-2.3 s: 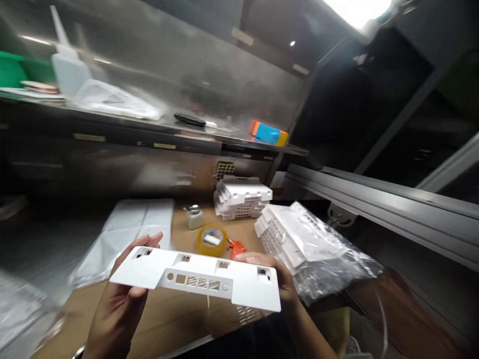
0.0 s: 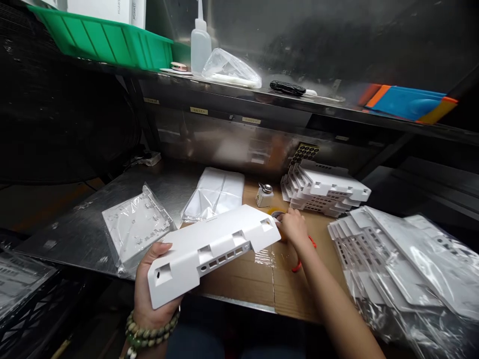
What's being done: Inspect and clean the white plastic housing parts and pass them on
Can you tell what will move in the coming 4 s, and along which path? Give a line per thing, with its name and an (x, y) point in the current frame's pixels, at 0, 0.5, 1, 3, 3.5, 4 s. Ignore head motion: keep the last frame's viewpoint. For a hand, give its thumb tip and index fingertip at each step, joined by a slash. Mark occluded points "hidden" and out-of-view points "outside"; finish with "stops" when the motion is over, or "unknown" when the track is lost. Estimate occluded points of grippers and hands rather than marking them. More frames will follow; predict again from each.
small white cleaning pad: (289, 234) (298, 246) (286, 251) (272, 186) (278, 182) (262, 243)
left hand: (176, 246)/(187, 227) (177, 256)/(181, 235) (175, 271)/(175, 259) unknown
right hand: (272, 213)/(277, 216) (295, 248)/(293, 233) (276, 245)/(280, 238) (271, 185)/(271, 186) (273, 181)/(273, 181) (255, 240)/(256, 231)

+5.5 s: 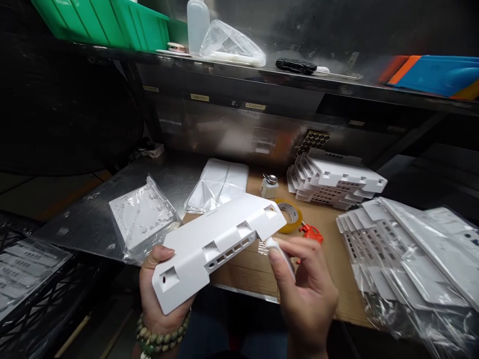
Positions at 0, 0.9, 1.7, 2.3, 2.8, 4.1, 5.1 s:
white plastic router housing: hidden (215, 245) (216, 241) (227, 239) (234, 238) (190, 222) (194, 226)
small white cleaning pad: (280, 255) (236, 278) (231, 275) (215, 308) (290, 274) (282, 175) (278, 180)
right hand: (274, 253)/(276, 245) (234, 270)/(229, 262) (223, 270)/(219, 263) (214, 300)/(209, 295) (287, 284)/(292, 272) (276, 174)/(283, 170) (269, 184)/(275, 177)

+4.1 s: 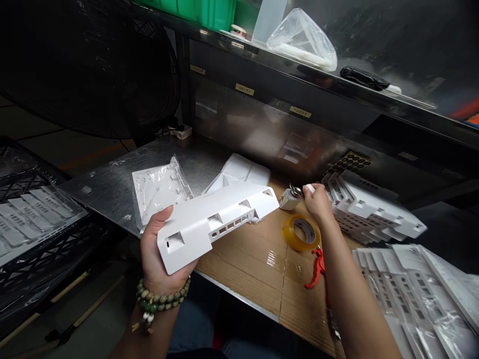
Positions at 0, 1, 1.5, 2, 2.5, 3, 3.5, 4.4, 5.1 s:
white plastic router housing: (216, 217) (218, 222) (218, 223) (222, 225) (230, 238) (234, 241) (235, 239) (241, 243) (241, 240)
small white cleaning pad: (309, 189) (303, 194) (306, 191) (292, 232) (250, 285) (251, 285) (251, 285) (284, 270) (296, 276)
left hand: (173, 211)/(185, 202) (176, 215)/(190, 203) (176, 214)/(188, 204) (179, 218)/(196, 206) (194, 234)/(204, 215) (197, 237)/(206, 218) (197, 234)/(207, 219) (197, 230)/(212, 214) (196, 227)/(213, 213)
right hand: (304, 187)/(310, 185) (293, 195)/(300, 190) (305, 192)/(304, 189) (284, 230)/(292, 218) (241, 280)/(247, 274) (245, 277)/(249, 274) (245, 276)/(248, 276) (277, 275)/(288, 274) (285, 267)/(296, 265)

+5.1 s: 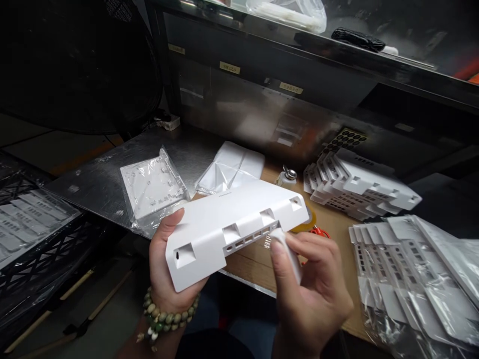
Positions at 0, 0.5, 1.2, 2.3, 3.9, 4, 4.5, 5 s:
white plastic router housing: (234, 224) (228, 226) (227, 226) (241, 219) (240, 234) (239, 233) (247, 227) (239, 234)
small white cleaning pad: (286, 251) (269, 247) (256, 257) (344, 274) (445, 302) (455, 317) (383, 297) hidden
left hand: (185, 215)/(203, 199) (182, 223)/(190, 201) (184, 223)/(195, 203) (182, 207)/(212, 201) (191, 214)/(223, 211) (193, 213)/(225, 209) (194, 213)/(223, 209) (202, 210)/(227, 204)
right hand: (276, 244)/(286, 241) (256, 243)/(260, 240) (251, 246)/(253, 244) (337, 272)/(353, 271) (416, 286)/(444, 297) (438, 306)/(463, 317) (373, 287)/(392, 291) unknown

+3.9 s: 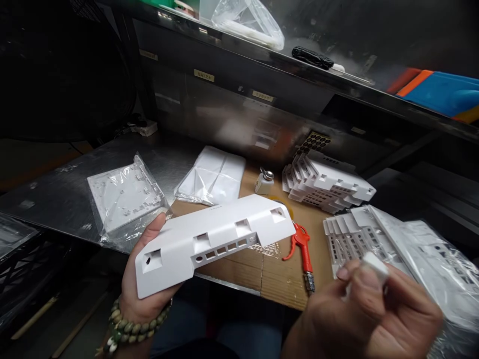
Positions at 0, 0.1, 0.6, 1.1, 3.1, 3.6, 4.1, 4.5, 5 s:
white plastic router housing: (216, 235) (215, 234) (224, 228) (215, 235) (225, 224) (221, 242) (215, 242) (212, 242) (220, 243)
small white cleaning pad: (372, 271) (380, 283) (337, 277) hidden hidden (310, 271) (300, 268) (285, 251) (310, 240)
left hand: (165, 220)/(197, 214) (167, 219)/(199, 212) (169, 219)/(198, 212) (176, 215)/(202, 207) (151, 203)/(202, 198) (116, 223)/(174, 212) (109, 229)/(165, 212) (111, 222)/(171, 206) (197, 248)/(198, 236)
right hand: (354, 262)/(371, 268) (369, 276)/(385, 281) (329, 269)/(344, 271) unknown

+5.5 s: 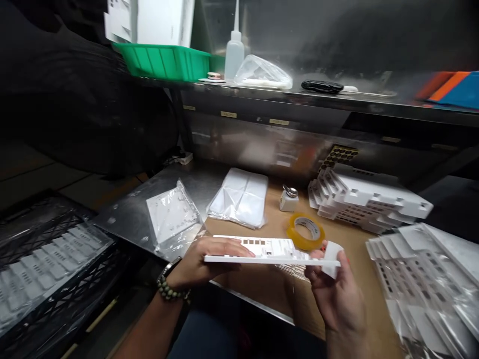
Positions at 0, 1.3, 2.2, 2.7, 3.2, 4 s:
white plastic router housing: (269, 254) (250, 243) (255, 242) (229, 238) (227, 243) (247, 272)
small white cleaning pad: (332, 258) (219, 291) (227, 285) (308, 276) (293, 281) (327, 251)
left hand: (242, 267)/(249, 263) (231, 228)/(251, 220) (232, 231)/(251, 221) (190, 237)/(207, 215) (186, 243)/(204, 219) (212, 270)/(226, 236)
right hand: (338, 249)/(324, 244) (227, 291)/(222, 286) (239, 288)/(236, 283) (316, 285)/(313, 271) (307, 285)/(301, 274) (323, 251)/(323, 243)

